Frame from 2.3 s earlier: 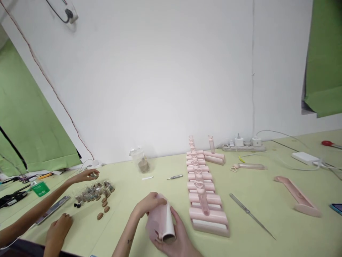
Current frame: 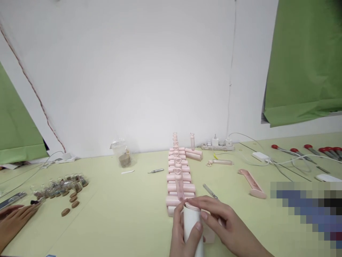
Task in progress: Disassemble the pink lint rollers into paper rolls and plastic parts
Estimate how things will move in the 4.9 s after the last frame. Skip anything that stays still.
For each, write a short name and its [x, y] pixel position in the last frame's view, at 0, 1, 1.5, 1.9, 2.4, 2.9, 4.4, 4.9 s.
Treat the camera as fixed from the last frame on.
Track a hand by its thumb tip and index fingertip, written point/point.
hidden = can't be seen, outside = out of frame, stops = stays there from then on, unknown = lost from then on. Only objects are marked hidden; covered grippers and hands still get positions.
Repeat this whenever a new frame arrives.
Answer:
white paper roll: [193, 231] [207, 219] [212, 227] [208, 225] [204, 224] [206, 236] [191, 235] [199, 253]
pink roller frame: [252, 183] [252, 183] [252, 183] [251, 183] [231, 215] [228, 227] [209, 238] [217, 256]
round pink end cap: [192, 206] [193, 211] [212, 241] [217, 243] [225, 245] outside hidden hidden
left hand: [200, 220]/[188, 201] [206, 221]/[177, 206] [202, 229]/[193, 199] unknown
right hand: [199, 210]/[188, 200] [213, 196]/[200, 190] [212, 186]/[201, 176] [242, 178]/[250, 178] [224, 198]/[222, 204] [216, 211]/[218, 214] [212, 231]/[204, 215] unknown

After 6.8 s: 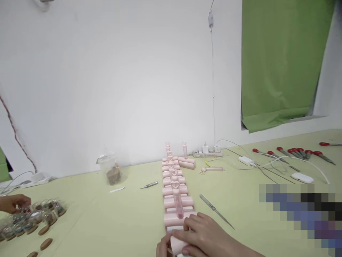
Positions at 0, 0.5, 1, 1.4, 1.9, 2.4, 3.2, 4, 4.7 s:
white paper roll: [182, 255] outside outside outside outside outside outside outside outside
pink roller frame: [179, 244] [186, 250] [191, 249] [195, 248] [195, 250] [190, 250] [195, 251] [204, 249] [203, 251]
translucent pink handle: [214, 168] [214, 168] [215, 172] [211, 209] [192, 227] [196, 229] [190, 231] [189, 223] hidden
pink heart-shaped handle cap: [203, 171] [203, 171] [203, 171] [203, 171] [203, 171] [203, 171] [202, 171] [189, 206] [191, 208]
right hand: [186, 251]/[172, 239] [191, 247]/[178, 228] [208, 167]/[210, 166] [203, 196]/[206, 197] [190, 226]/[191, 221] [191, 231]/[200, 232] [199, 167]/[199, 166] [186, 210]/[188, 211] [176, 209]/[189, 210]

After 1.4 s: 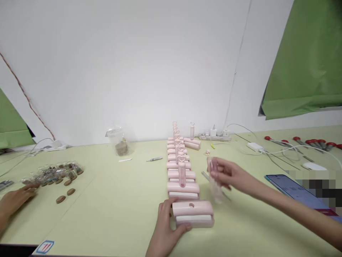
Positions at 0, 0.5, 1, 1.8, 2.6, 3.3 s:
white paper roll: [194, 218] [194, 219] [194, 219] [198, 220] [201, 219] [202, 218]
pink roller frame: [192, 208] [192, 210] [189, 209] [195, 210] [203, 210] [202, 211]
translucent pink handle: [215, 181] [193, 193] [198, 195] [192, 195] [191, 190] hidden
pink heart-shaped handle cap: [207, 152] [207, 152] [207, 152] [207, 151] [193, 177] [194, 178]
left hand: [185, 223]/[177, 199] [186, 223]/[175, 197] [188, 224]/[179, 203] [189, 202]/[171, 177] [209, 193]/[199, 184] [205, 188]/[195, 193]
right hand: [208, 169]/[210, 171] [192, 192]/[193, 188] [192, 196]/[201, 197] [205, 147]/[205, 146] [192, 178]/[192, 180] [182, 177]/[193, 180]

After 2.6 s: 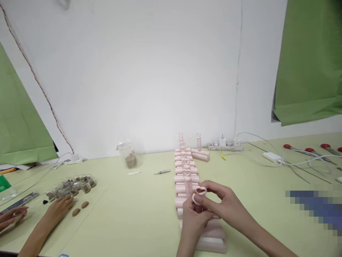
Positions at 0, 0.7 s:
left hand: [217, 212]/[207, 201] [212, 206]/[203, 210]
right hand: [196, 195]/[198, 197] [187, 193]/[199, 196]

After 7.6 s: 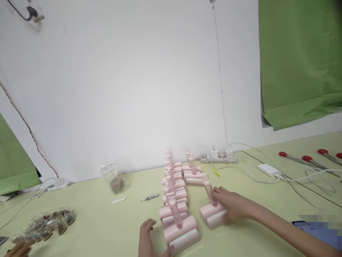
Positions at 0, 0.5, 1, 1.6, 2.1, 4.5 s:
pink lint roller: [215, 211] [195, 183] stops
pink lint roller: [181, 233] [196, 232] [210, 231] [199, 196] stops
pink lint roller: [174, 212] [174, 212] [174, 212] [173, 220] [167, 225] [159, 239]
translucent pink roller cover: [175, 221] [175, 221] [175, 221] [172, 232] [159, 228] [141, 219]
translucent pink handle: hidden [173, 199] [173, 199] [175, 202] [185, 213] [180, 239]
pink heart-shaped handle cap: hidden hidden [171, 188] [171, 189] [191, 211] [230, 221]
right hand: [230, 220]/[217, 206] [202, 191]/[200, 174] [216, 237]/[209, 224] [179, 221]/[180, 203] [170, 217]/[175, 214] [223, 211]/[234, 237]

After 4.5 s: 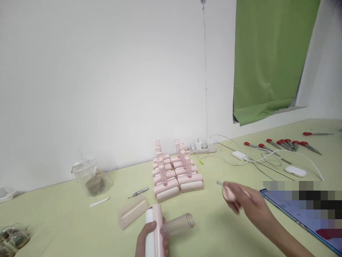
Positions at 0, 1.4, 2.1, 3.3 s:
long metal file: [235, 190] [235, 190] [235, 181] [195, 244]
pink lint roller: [155, 231] hidden [163, 243] [167, 248]
translucent pink handle: [178, 225] [226, 205] [232, 203] [232, 203]
pink heart-shaped handle cap: [229, 193] [221, 191] stops
right hand: [223, 186]/[230, 208] [228, 204]/[221, 197] [228, 180]/[229, 181] [185, 238]/[179, 246]

